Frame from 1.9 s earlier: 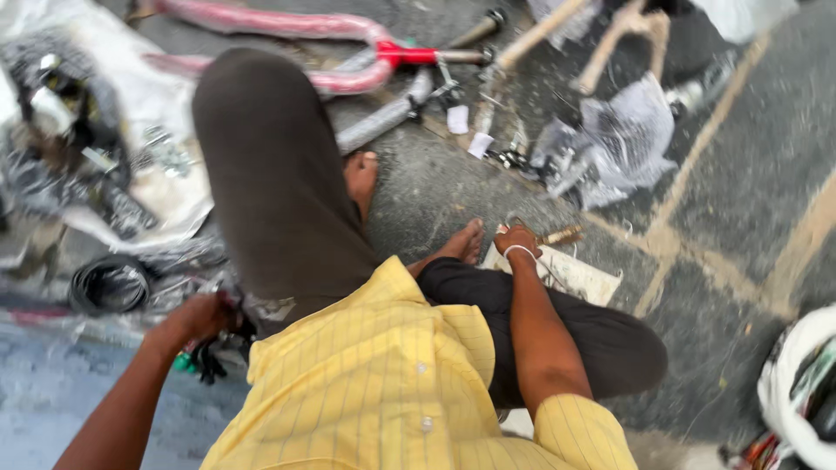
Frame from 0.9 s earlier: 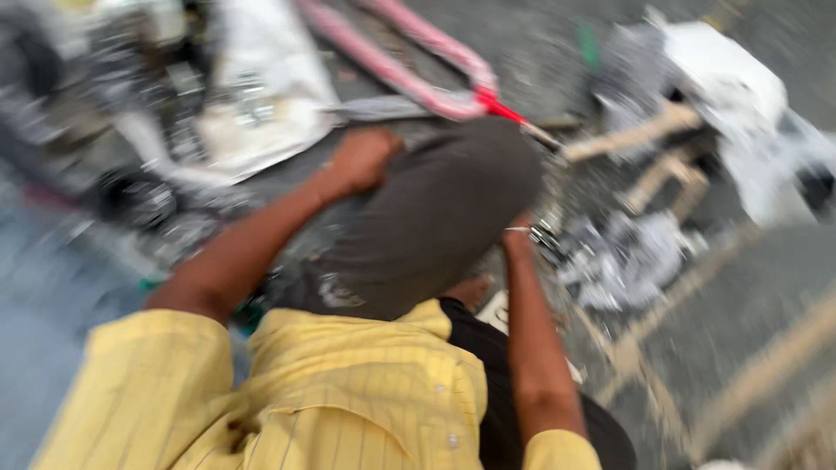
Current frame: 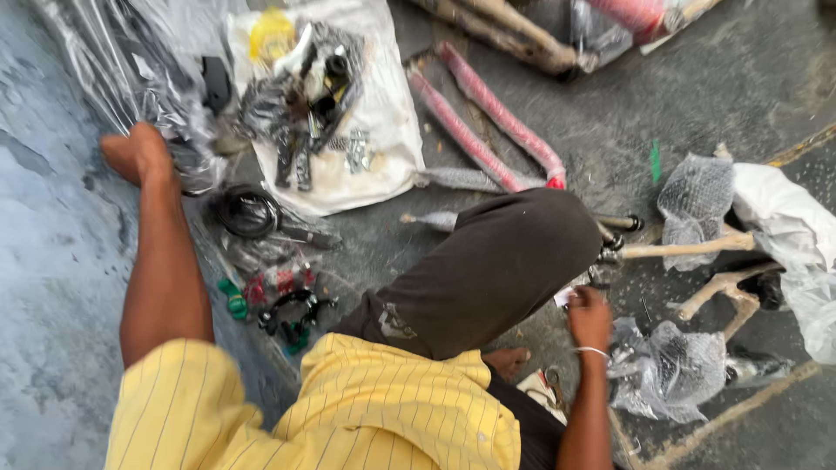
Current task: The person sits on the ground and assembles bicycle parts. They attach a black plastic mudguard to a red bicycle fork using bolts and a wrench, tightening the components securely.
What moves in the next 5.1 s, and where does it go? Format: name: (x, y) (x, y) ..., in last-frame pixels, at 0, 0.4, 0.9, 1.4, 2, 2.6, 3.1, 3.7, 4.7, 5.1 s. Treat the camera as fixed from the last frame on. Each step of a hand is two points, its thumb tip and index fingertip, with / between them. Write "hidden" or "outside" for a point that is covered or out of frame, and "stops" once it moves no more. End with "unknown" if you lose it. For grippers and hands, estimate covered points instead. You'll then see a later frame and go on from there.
short black mudguard with red reflector and flared tip: (137, 85) (395, 8) outside (796, 255) (691, 396) (704, 406) (733, 423) (764, 412) (691, 378) (669, 367)
long black mudguard with red reflector: (137, 78) outside outside (804, 253) (693, 395) (707, 405) (735, 422) (770, 410) (694, 376) (671, 366)
long clear plastic bag: (137, 81) (394, 16) outside (814, 250) (695, 385) (713, 392) (729, 400) (757, 408) (696, 345) (672, 377)
left hand: (153, 125)/(132, 126) (374, 25)/outside outside (767, 323)/(775, 278) (662, 422)/(699, 364) (729, 381)/(737, 372) (781, 384)/(761, 366) (798, 391)/(788, 384) outside/(832, 468) outside
right hand: (570, 290)/(576, 283) (693, 250)/(702, 223) (735, 401)/outside (673, 398)/(730, 373) (741, 415)/(742, 402) (737, 449)/(731, 437) (741, 447)/(748, 449) (760, 444)/(826, 448) (667, 405)/(672, 393) (709, 436)/(680, 413)

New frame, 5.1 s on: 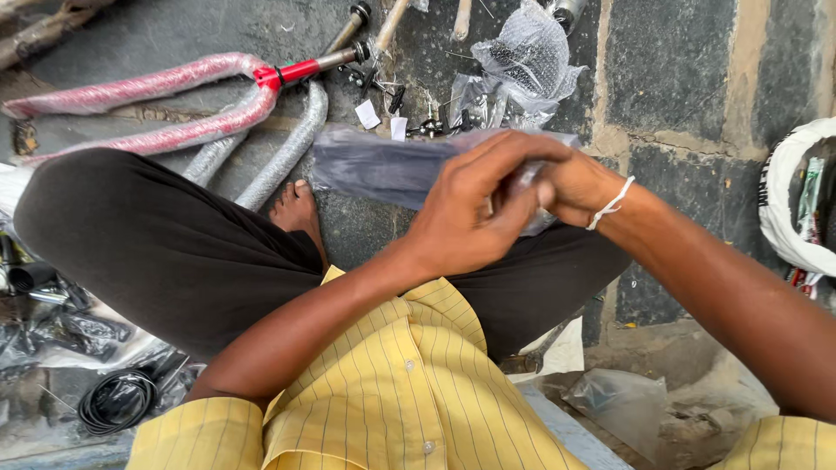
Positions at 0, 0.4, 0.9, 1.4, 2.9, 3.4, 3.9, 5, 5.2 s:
short black mudguard with red reflector and flared tip: (398, 170) (428, 194) (462, 4) outside (322, 32) (350, 26) (388, 100) (294, 192) (283, 202)
long black mudguard with red reflector: (398, 167) (429, 190) outside outside (300, 33) (301, 36) (257, 39) hidden hidden
long clear plastic bag: (411, 170) (437, 193) (452, 48) outside (0, 404) stops
long screwdriver with pink handle: hidden hidden hidden hidden hidden hidden hidden (571, 323) (555, 287)
left hand: (521, 188)/(534, 157) (380, 152)/(400, 157) (418, 32)/outside (335, 66)/(333, 60) (300, 45)/outside (345, 116)/(388, 60) (316, 71)/(344, 35) unknown
right hand: (498, 154)/(478, 160) (500, 210)/(489, 173) (504, 213)/(505, 182) (590, 157)/(580, 92) (454, 177)/(482, 120) (400, 144)/(415, 117) (269, 106)/(253, 59) (600, 291)/(595, 287) (546, 281)/(548, 282)

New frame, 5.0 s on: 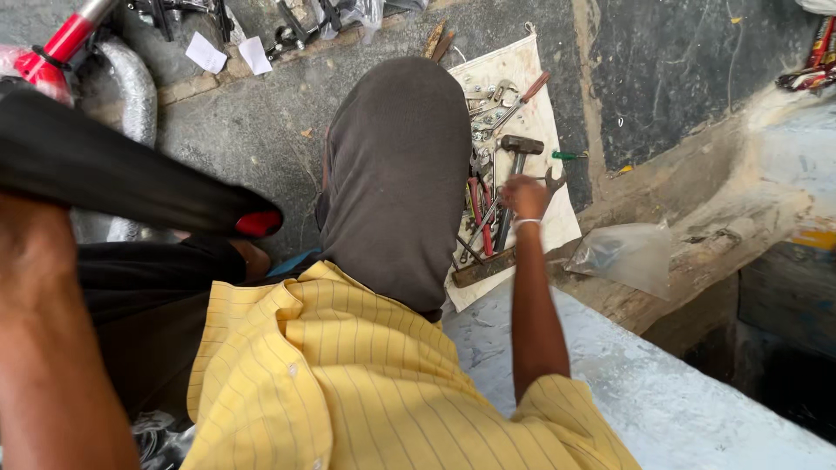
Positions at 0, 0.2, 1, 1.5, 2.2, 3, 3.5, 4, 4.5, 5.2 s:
short black mudguard with red reflector and flared tip: (69, 199) (77, 211) outside outside outside outside outside outside outside outside
long screwdriver with pink handle: (494, 213) (470, 179) (607, 93) (43, 230) outside outside outside outside outside outside
right hand: (515, 169)/(510, 165) (460, 175)/(464, 174) (438, 128)/(433, 113) (300, 229)/(235, 186) (201, 231)/(202, 171) (181, 246)/(154, 178) (209, 234)/(196, 163) (198, 227)/(161, 168) (195, 229)/(164, 183) (193, 247)/(136, 198)

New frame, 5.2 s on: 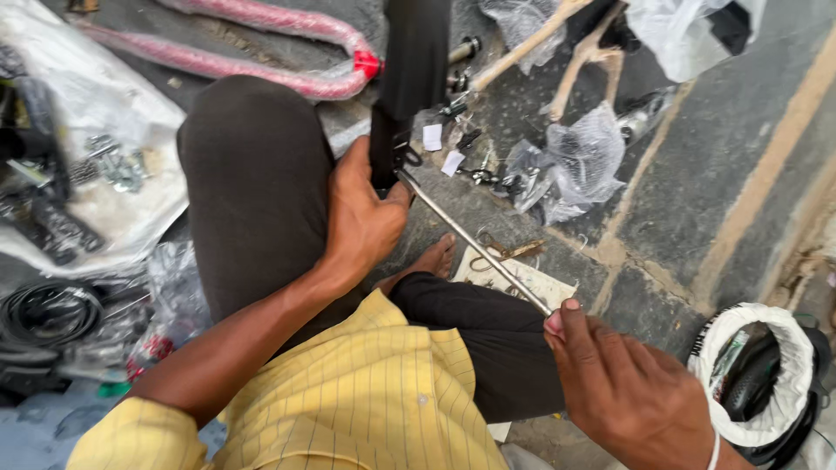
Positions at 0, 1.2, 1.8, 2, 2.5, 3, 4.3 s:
short black mudguard with red reflector and flared tip: (398, 117) (431, 121) (401, 154) (400, 146) (409, 156) stops
long screwdriver with pink handle: (520, 285) (537, 185) (516, 177) (485, 215) stops
black brake caliper with long silver bolt: (483, 176) (483, 176) (483, 176) (486, 196) (513, 159) (470, 196) (434, 144)
small metal nut and washers: hidden hidden hidden hidden (523, 183) (485, 222) (461, 219)
left hand: (405, 177)/(398, 144) (416, 150)/(408, 139) (386, 131)/(377, 136) (386, 136)/(359, 138) (505, 174)/(497, 173) (484, 193)/(469, 206) (440, 152)/(421, 161)
right hand: (551, 338)/(569, 304) (511, 207)/(528, 199) (490, 182)/(500, 177) (492, 182)/(499, 184) (525, 181)/(520, 178) (494, 217)/(481, 218) (472, 215)/(462, 212)

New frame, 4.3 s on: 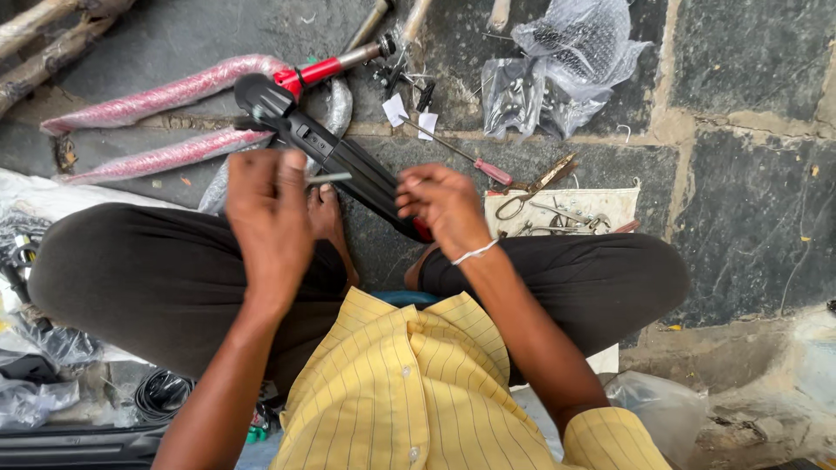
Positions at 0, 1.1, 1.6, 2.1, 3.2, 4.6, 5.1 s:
short black mudguard with red reflector and flared tip: (337, 157) (427, 258) (449, 262) (434, 227) (404, 205) (428, 200) outside
black brake caliper with long silver bolt: (281, 150) (163, 172) (231, 243) (306, 241) (285, 227) (289, 223) (132, 134)
small metal nut and washers: (408, 189) hidden hidden (508, 219) (399, 220) (365, 188) hidden
left hand: (297, 152)/(297, 167) (243, 144)/(219, 102) (311, 177)/(305, 138) (350, 210)/(340, 182) (343, 204)/(332, 183) (345, 200)/(335, 182) (218, 92)/(214, 65)
right hand: (415, 180)/(407, 181) (515, 322)/(561, 314) (516, 302)/(506, 303) (506, 216)/(507, 211) (400, 208)/(395, 217) (360, 194)/(365, 179) (412, 208)/(410, 206)

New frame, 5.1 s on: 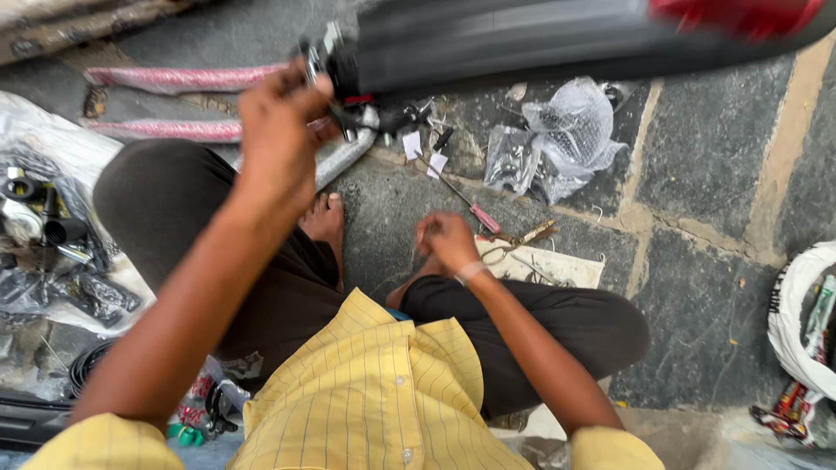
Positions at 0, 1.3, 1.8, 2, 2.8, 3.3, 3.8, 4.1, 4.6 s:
short black mudguard with red reflector and flared tip: (496, 39) outside outside outside (265, 86) (254, 87) (286, 123) (289, 96) (407, 144)
black brake caliper with long silver bolt: (327, 78) (256, 49) (125, 10) (115, 26) (168, 83) (140, 80) (211, 100) (217, 73) (379, 135)
red bicycle fork in bubble wrap: (255, 104) (255, 104) (385, 74) (478, 122) (475, 156) (493, 152) (485, 147) (479, 142) (433, 161)
left hand: (322, 85)/(320, 67) outside/(246, 32) outside outside (173, 64)/(161, 74) (158, 90)/(139, 85) (219, 100)/(199, 100) (224, 65)/(202, 73) (385, 153)/(360, 127)
right hand: (423, 233)/(421, 231) (400, 113)/(416, 99) (505, 37)/(551, 12) (572, 24)/outside (614, 87)/(626, 77) (614, 100)/(631, 88) (599, 86)/(612, 69) (657, 24)/(639, 56) (618, 55)/(601, 87)

